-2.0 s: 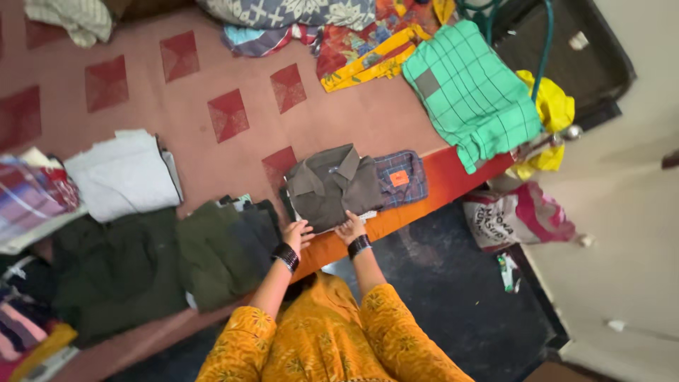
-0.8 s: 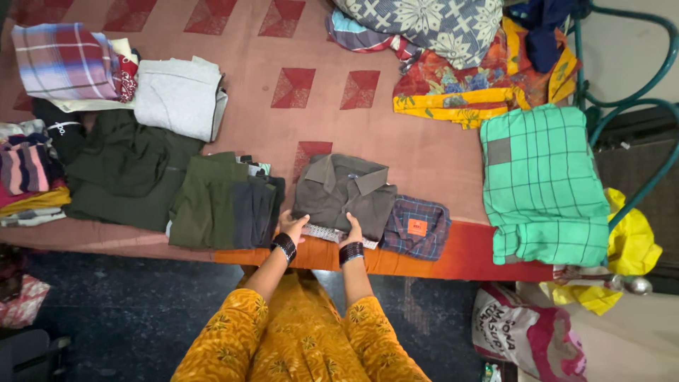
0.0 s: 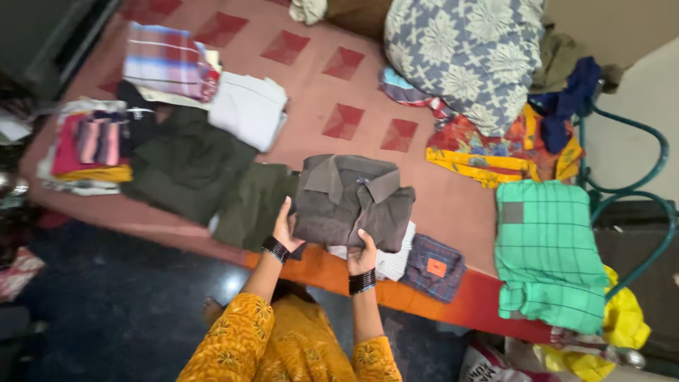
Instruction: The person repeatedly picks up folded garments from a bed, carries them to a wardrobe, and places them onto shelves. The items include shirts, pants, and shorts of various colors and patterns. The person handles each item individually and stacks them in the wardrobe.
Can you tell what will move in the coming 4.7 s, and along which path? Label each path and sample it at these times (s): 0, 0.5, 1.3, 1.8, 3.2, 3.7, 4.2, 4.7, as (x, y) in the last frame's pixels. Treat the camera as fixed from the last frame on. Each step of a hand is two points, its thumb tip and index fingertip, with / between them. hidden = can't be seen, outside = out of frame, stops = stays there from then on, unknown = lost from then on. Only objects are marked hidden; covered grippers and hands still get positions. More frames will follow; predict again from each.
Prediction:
dark grey folded shirt: (350, 202) (190, 216) outside outside hidden hidden hidden outside
left hand: (289, 199)/(314, 205) (166, 239)/(179, 238) outside outside outside outside outside outside
right hand: (361, 233)/(363, 224) (275, 224)/(263, 213) outside outside outside outside outside outside

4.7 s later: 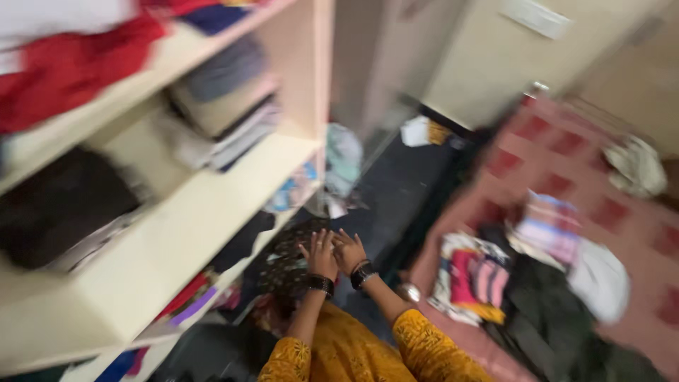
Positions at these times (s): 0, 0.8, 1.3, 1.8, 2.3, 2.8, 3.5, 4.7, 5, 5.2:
left hand: (330, 249)/(330, 230) (547, 361)/(560, 361) outside outside outside outside outside/(633, 374) outside outside outside
right hand: (335, 254)/(331, 246) (539, 361)/(549, 347) outside outside outside outside outside outside outside outside

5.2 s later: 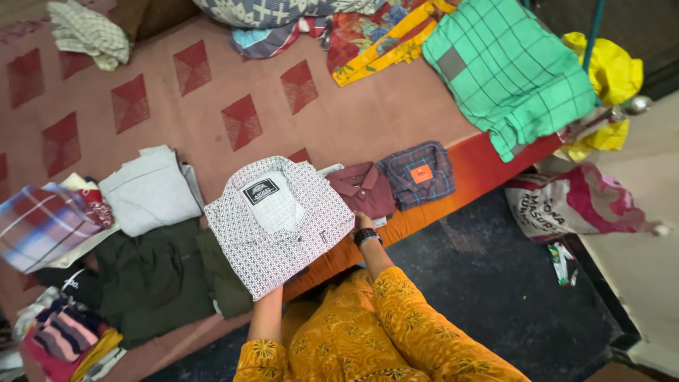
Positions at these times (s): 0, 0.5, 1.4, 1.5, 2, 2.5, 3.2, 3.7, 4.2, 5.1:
white patterned folded shirt: (278, 223) (276, 230) (266, 297) (264, 300) (266, 308) (217, 381) outside outside outside hidden
maroon folded shirt: (363, 189) (360, 179) (264, 242) (260, 241) (228, 263) (170, 352) outside outside outside hidden
left hand: (272, 217)/(286, 201) (253, 232)/(269, 213) (231, 260)/(252, 233) (222, 267)/(244, 238) (180, 310)/(206, 270) outside outside outside outside outside
right hand: (358, 204)/(350, 204) (371, 178)/(366, 175) (292, 251)/(285, 240) (294, 252)/(288, 245) (305, 228)/(281, 230) (215, 277)/(201, 268) outside outside outside outside

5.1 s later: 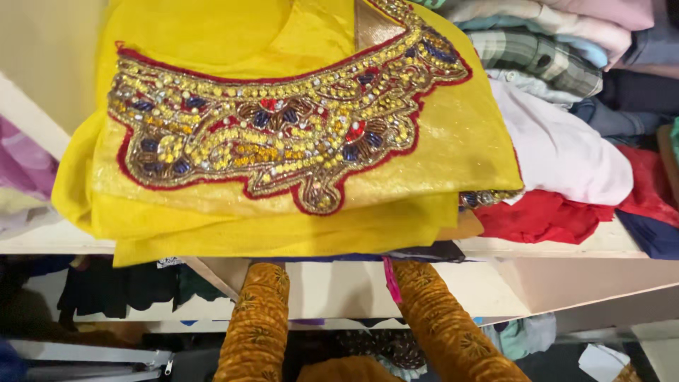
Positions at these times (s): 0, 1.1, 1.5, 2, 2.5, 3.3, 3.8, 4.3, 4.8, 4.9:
left hand: (291, 215)/(280, 188) (454, 376)/(463, 360) outside outside outside outside outside outside outside outside
right hand: (370, 205)/(378, 191) outside/(467, 377) outside outside outside outside outside outside outside outside

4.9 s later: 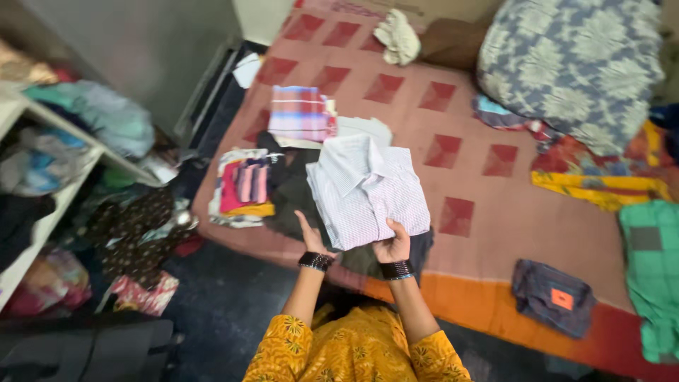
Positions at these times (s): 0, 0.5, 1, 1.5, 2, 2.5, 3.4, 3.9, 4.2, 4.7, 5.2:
light checked shirt bundled with dark green garment: (368, 194) (270, 199) (174, 220) (32, 244) outside outside hidden hidden hidden outside outside
left hand: (295, 210)/(334, 204) (224, 229)/(234, 223) (115, 253)/(126, 248) outside outside outside outside outside outside outside outside
right hand: (390, 221)/(385, 209) (353, 191)/(320, 184) (200, 183)/(204, 166) (39, 218)/(35, 198) outside outside outside outside outside outside outside

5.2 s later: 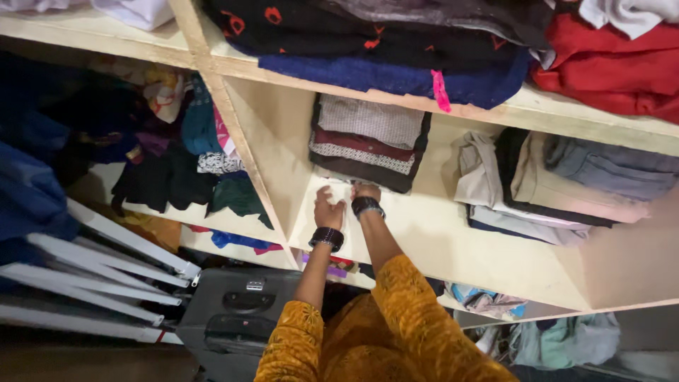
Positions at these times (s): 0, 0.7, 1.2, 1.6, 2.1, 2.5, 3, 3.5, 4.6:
left hand: (343, 203)/(328, 187) (370, 156)/(381, 122) (368, 158)/(370, 123) (371, 162)/(365, 126) (355, 181)/(338, 190) (344, 164)/(354, 160) (376, 186)/(365, 182) (462, 309)/(467, 301) outside
right hand: (355, 178)/(353, 184) (361, 195)/(354, 195) (364, 191)/(353, 191) (395, 192)/(400, 196) (393, 164)/(403, 163) (411, 133)/(425, 127) (394, 185)/(405, 167) (466, 325)/(467, 311) outside

